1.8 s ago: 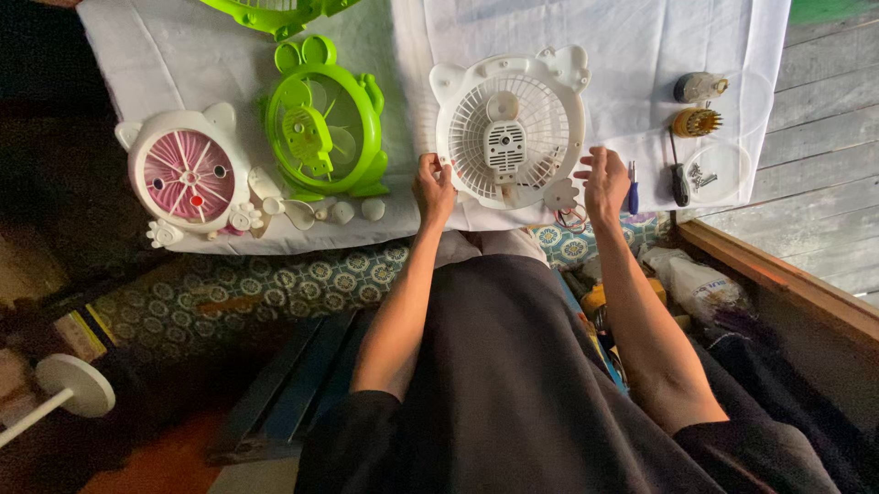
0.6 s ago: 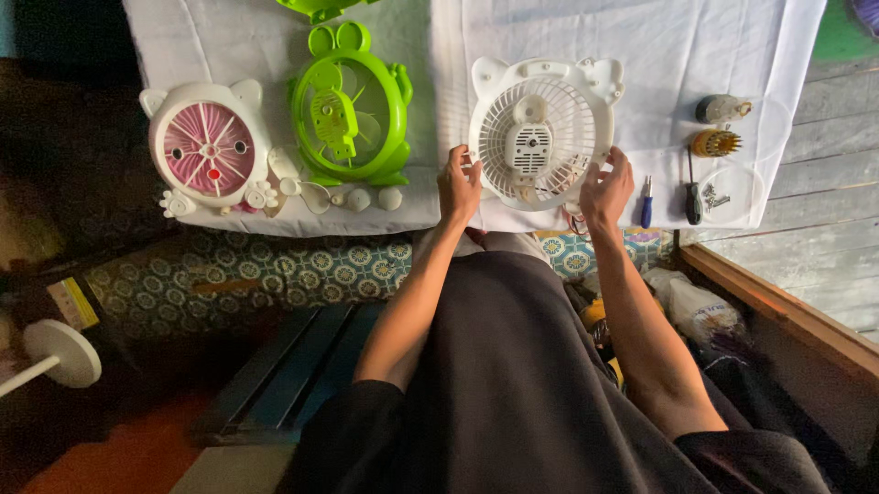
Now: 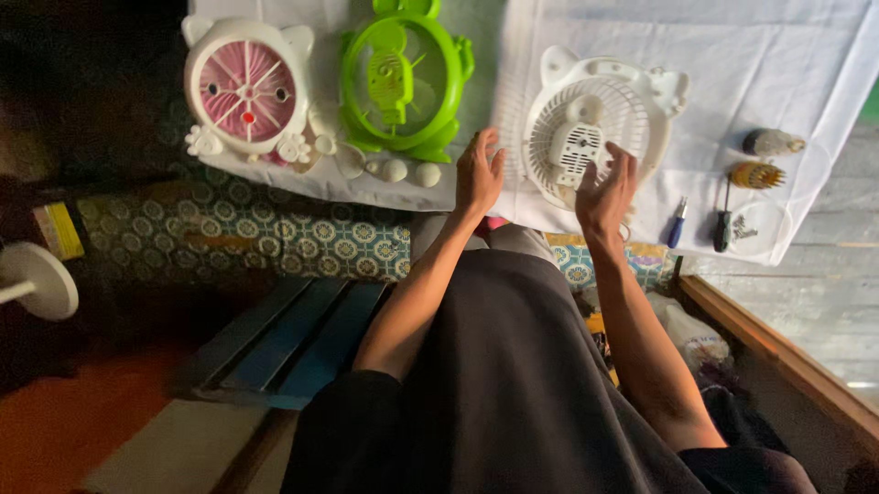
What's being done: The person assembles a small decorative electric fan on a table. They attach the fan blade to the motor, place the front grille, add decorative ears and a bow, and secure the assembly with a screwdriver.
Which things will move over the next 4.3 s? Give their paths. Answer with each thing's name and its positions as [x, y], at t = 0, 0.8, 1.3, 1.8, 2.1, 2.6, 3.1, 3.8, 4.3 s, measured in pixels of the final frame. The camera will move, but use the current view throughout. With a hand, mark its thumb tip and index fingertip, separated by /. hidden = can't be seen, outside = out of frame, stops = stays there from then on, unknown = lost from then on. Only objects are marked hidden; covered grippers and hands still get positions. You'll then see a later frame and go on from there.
white three-blade fan propeller: [325, 144] [325, 144] [325, 144] [327, 146] [327, 148] [328, 154] [329, 161] [330, 166] [350, 163]
left hand: [503, 153]/[493, 131] [343, 153]/[335, 135] [289, 156]/[279, 141] [283, 158]/[272, 143] [281, 156]/[271, 142] [270, 157]/[261, 139] [266, 166]/[258, 154] [272, 170]/[265, 158] [291, 164]/[289, 157]
right hand: [594, 164]/[608, 144] [371, 152]/[369, 139] [311, 151]/[312, 138] [314, 149]/[315, 139] [319, 143]/[321, 141] [313, 149]/[317, 146] [309, 158]/[317, 155] [304, 161]/[313, 160] [328, 165]/[332, 160]

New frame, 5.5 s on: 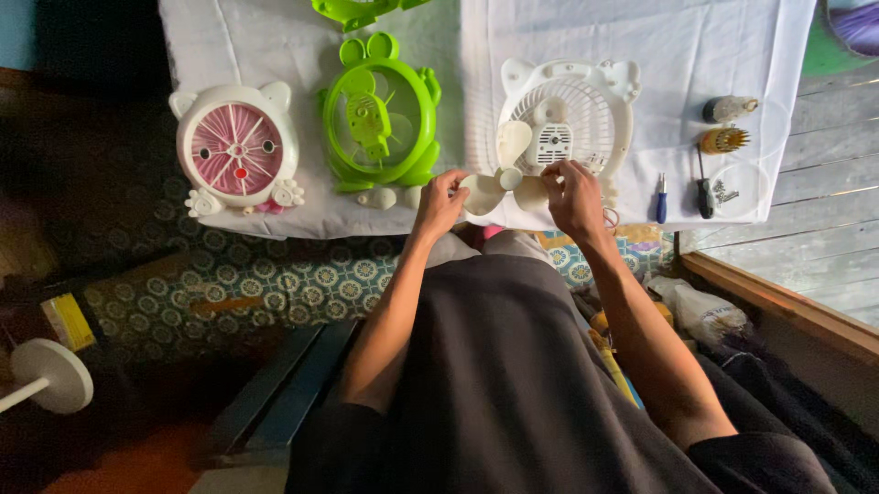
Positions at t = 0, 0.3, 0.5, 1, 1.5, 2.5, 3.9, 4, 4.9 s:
white three-blade fan propeller: [510, 178] [536, 178] [548, 182] [534, 179] [549, 179] [593, 170] [588, 153] stops
left hand: [467, 188]/[469, 178] [495, 183]/[498, 178] [501, 181]/[506, 173] [484, 181]/[497, 163] [510, 183]/[519, 163] [552, 172]/[556, 163] [584, 159]/[574, 147] [586, 158]/[575, 147] [589, 150]/[582, 142]
right hand: [547, 178]/[548, 175] [577, 171]/[576, 169] [587, 171]/[589, 167] [574, 171]/[589, 162] [591, 172]/[608, 164] [628, 176]/[620, 158] [596, 155]/[596, 145] stops

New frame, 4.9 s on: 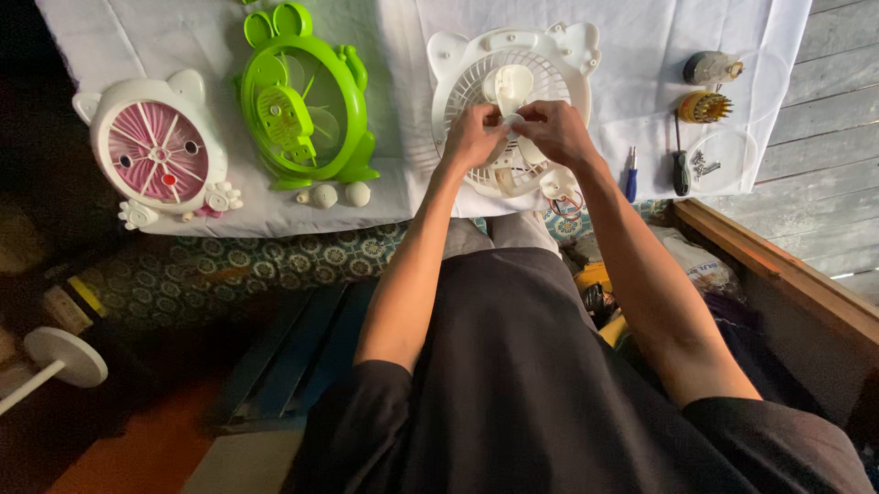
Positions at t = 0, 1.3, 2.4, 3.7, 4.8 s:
left hand: [509, 126]/[504, 114] [508, 124]/[483, 99] [504, 128]/[484, 129] [454, 124]/[451, 103] [449, 135]/[450, 117]
right hand: [517, 126]/[522, 116] [512, 127]/[527, 104] [507, 125]/[513, 118] [525, 165]/[528, 166] [519, 155]/[527, 119]

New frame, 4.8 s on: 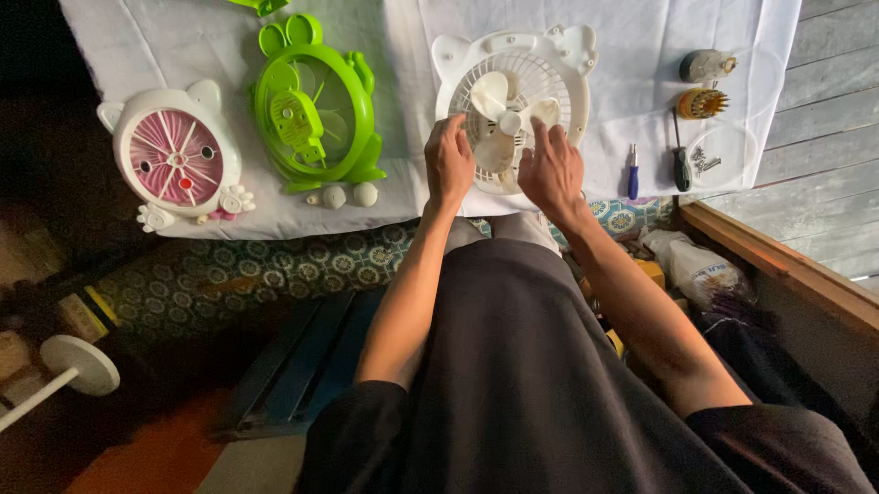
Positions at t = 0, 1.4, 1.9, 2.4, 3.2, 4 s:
left hand: [461, 133]/[461, 116] [476, 141]/[469, 118] [480, 149]/[473, 126] [480, 149]/[473, 129] [436, 155]/[429, 134] [268, 200]/[252, 181]
right hand: [528, 152]/[536, 116] [527, 152]/[531, 147] [534, 149]/[554, 105] [533, 157]/[555, 112] [477, 161]/[476, 126] [285, 203]/[281, 185]

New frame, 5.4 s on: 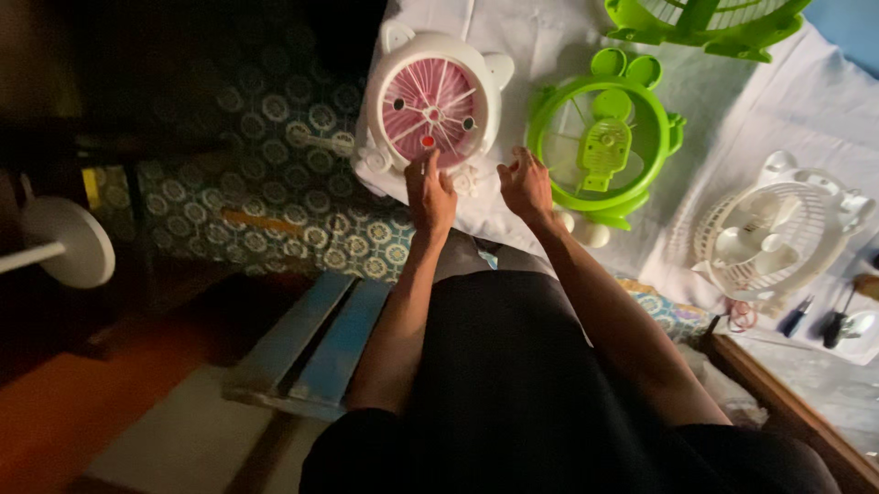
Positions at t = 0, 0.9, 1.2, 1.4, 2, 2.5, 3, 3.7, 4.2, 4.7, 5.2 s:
white cat-face fan front cover: [434, 113] [439, 108] [439, 104] [443, 100] [482, 106] [541, 114] [543, 137] [551, 145] [551, 146] [558, 149] [557, 152]
left hand: [444, 174]/[436, 150] [388, 118]/[366, 91] [385, 114]/[363, 85] [386, 110]/[365, 83] [406, 113]/[391, 92] [429, 166]/[435, 159] [441, 190]/[442, 183] [441, 193]/[445, 181] [444, 194]/[449, 182] [445, 185]/[449, 176] [449, 137]/[450, 131]
right hand: [501, 167]/[513, 151] [476, 139]/[502, 133] [480, 133]/[501, 131] [486, 127]/[504, 129] [528, 140]/[540, 132] [578, 160]/[600, 149] [579, 180]/[598, 171] [587, 188]/[608, 180] [588, 190]/[607, 182] [591, 191]/[612, 185] [594, 195]/[618, 185]

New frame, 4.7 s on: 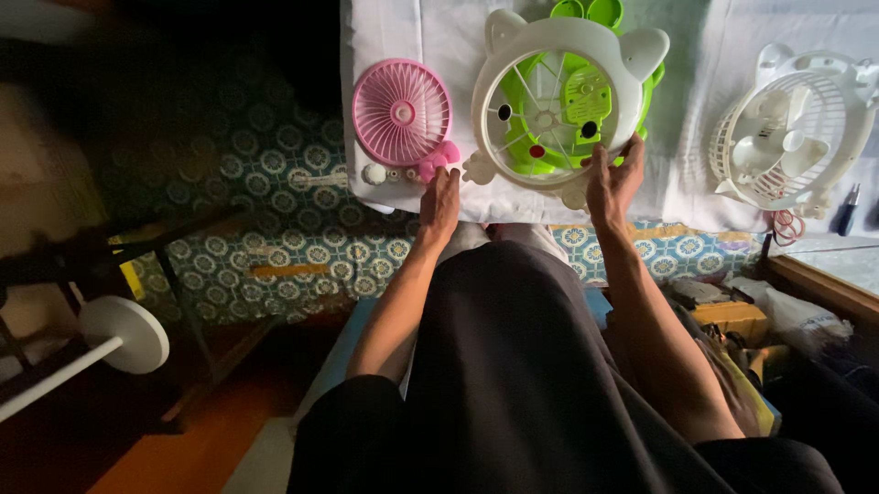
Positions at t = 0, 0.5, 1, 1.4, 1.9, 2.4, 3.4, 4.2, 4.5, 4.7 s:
white cat-face fan front cover: [552, 115] [553, 119] [541, 121] [540, 124] [539, 125] [542, 127] [543, 122] [532, 126] [531, 129] [525, 133]
small pink ear insert: hidden [443, 135] [461, 90] [457, 84] [453, 77] [455, 79] [452, 73] [446, 74] [445, 81] [443, 82]
left hand: [451, 186]/[452, 175] [444, 138]/[444, 131] [452, 93]/[453, 85] [451, 83]/[453, 76] [447, 77]/[442, 63] [446, 78]/[445, 66] [445, 76]/[434, 57] [444, 80]/[435, 52] stops
right hand: [598, 145]/[617, 133] [603, 148]/[623, 131] [600, 148]/[618, 127] [602, 149]/[620, 126] [602, 149]/[619, 125] [605, 152]/[625, 126] [608, 151]/[628, 117] [598, 149]/[614, 124] [596, 149]/[612, 123] [590, 151]/[605, 122]

